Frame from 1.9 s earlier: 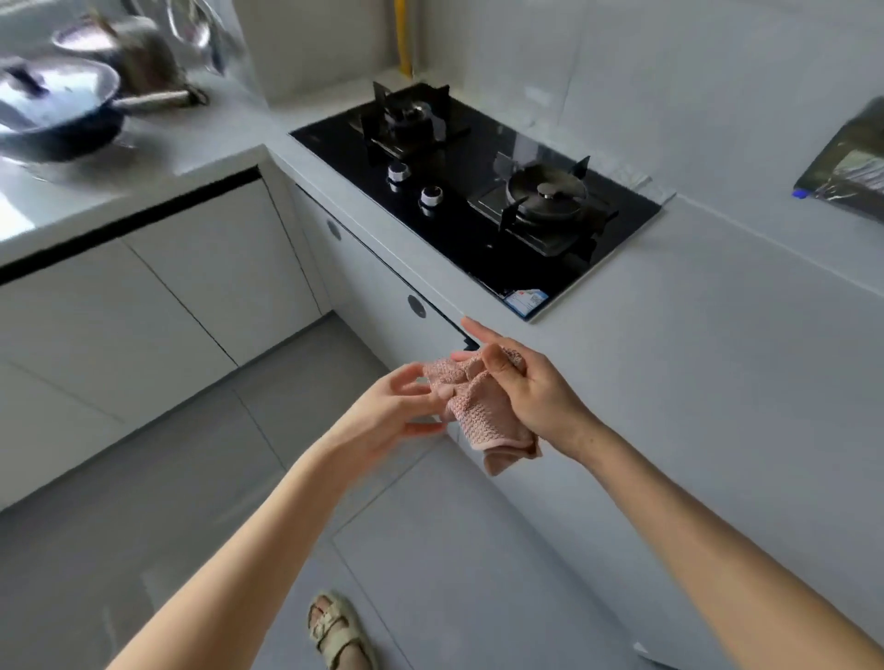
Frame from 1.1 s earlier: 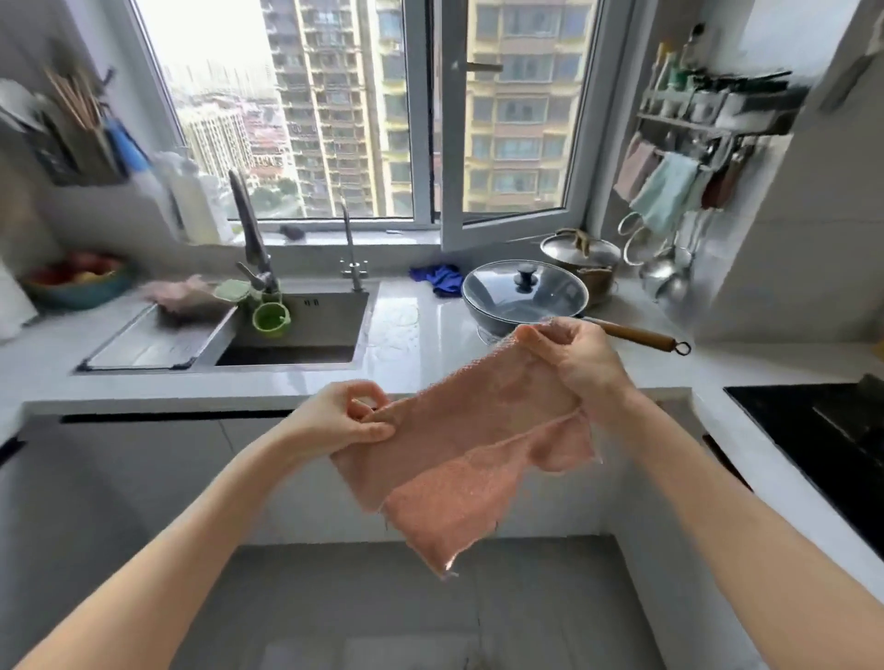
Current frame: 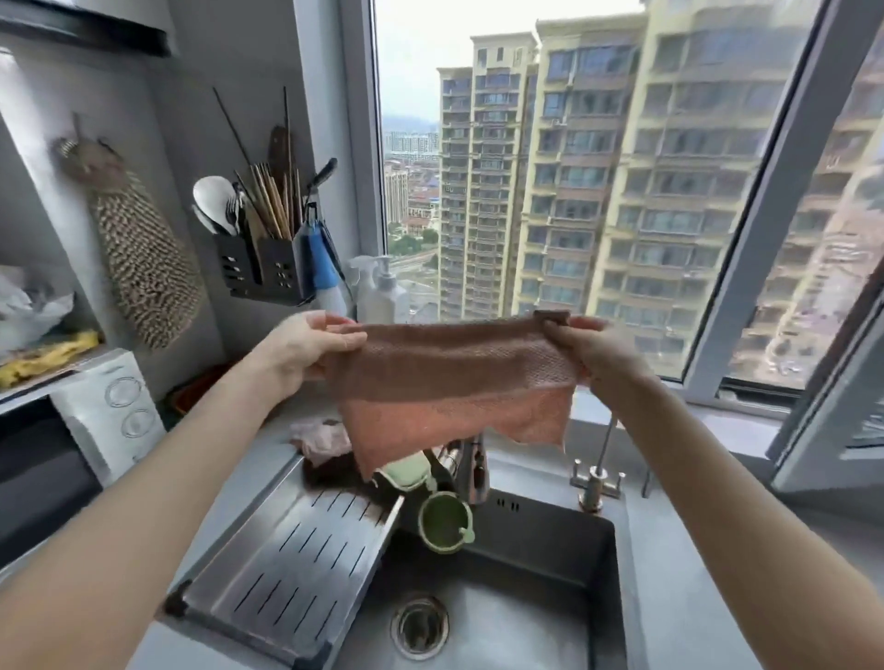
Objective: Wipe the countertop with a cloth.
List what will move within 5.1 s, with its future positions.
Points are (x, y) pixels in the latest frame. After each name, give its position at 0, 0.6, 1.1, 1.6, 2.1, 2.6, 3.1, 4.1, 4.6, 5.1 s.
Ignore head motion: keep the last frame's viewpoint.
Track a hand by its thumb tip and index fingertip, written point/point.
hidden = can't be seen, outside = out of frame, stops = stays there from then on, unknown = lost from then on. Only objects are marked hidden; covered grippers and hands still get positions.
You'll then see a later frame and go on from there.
pink textured cloth: (453, 387) (466, 393) stops
blue cloth: (755, 528) (755, 528) (755, 528) (743, 523) (706, 608) outside outside (729, 592) (651, 546) (657, 544)
left hand: (370, 340)/(362, 327) (496, 332)/(491, 324) (687, 471)/(690, 470) (610, 513)/(605, 512) (570, 570)/(577, 559) (519, 597)/(529, 589) (574, 630)/(584, 615) (564, 548)/(568, 535) (549, 516)/(551, 507) (523, 523)/(526, 515)
right hand: (540, 331)/(545, 329) (529, 375)/(525, 363) (791, 555)/(796, 540) (739, 527)/(740, 505) (700, 638)/(697, 628) outside/(792, 656) outside (717, 565)/(727, 540) (617, 523)/(601, 508) (631, 526)/(614, 512)

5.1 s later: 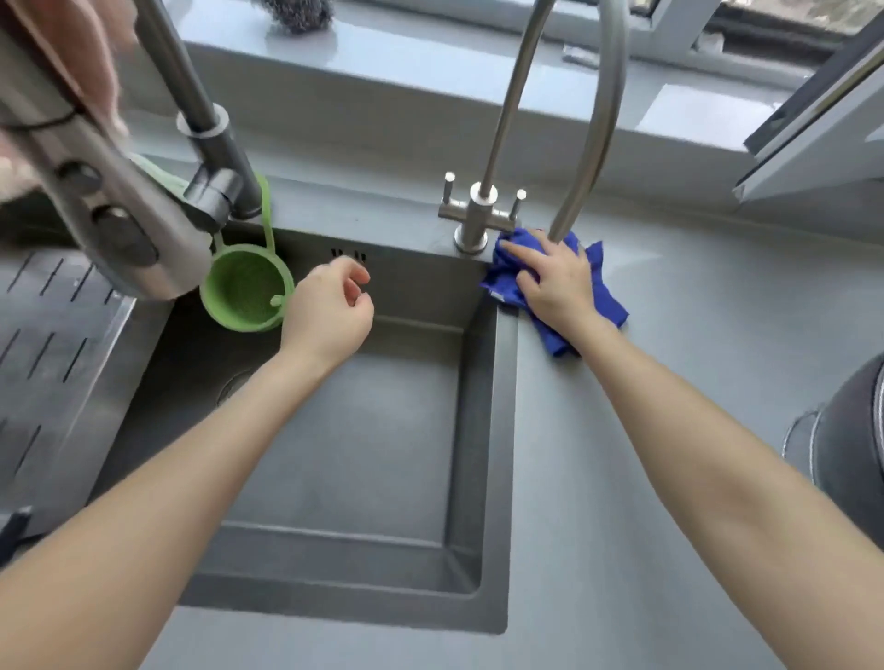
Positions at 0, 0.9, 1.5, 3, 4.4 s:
blue cloth: (555, 290) (220, 647) (408, 330) (532, 534) outside
left hand: (358, 293)/(365, 278) (140, 434)/(161, 424) (255, 333)/(271, 304) (348, 293)/(353, 244) (541, 629)/(559, 539)
right hand: (525, 272)/(506, 253) (194, 648)/(147, 636) (416, 314)/(399, 291) (520, 518)/(493, 479) (620, 589)/(641, 581)

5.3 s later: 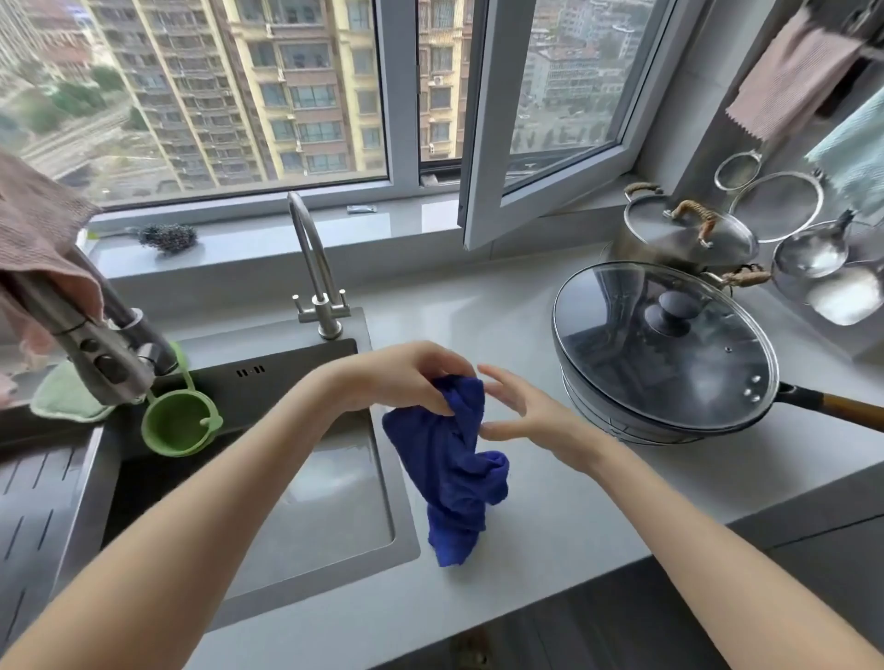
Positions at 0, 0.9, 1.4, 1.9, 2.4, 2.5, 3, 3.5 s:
blue cloth: (449, 463) (495, 443) (467, 429) (464, 419) (459, 388) (457, 388) (411, 379) (409, 316)
left hand: (448, 409)/(470, 407) (400, 465)/(384, 430) (408, 367)/(401, 347) (377, 479)/(398, 483) (384, 398)/(368, 405) (388, 410)/(375, 417) (359, 394)/(365, 403) (347, 366)/(352, 365)
right hand: (477, 433)/(466, 382) (588, 463)/(594, 438) (509, 357)/(511, 347) (567, 468)/(553, 472) (514, 413)/(546, 400) (514, 419)/(541, 405) (420, 382)/(435, 348) (408, 300)/(411, 295)

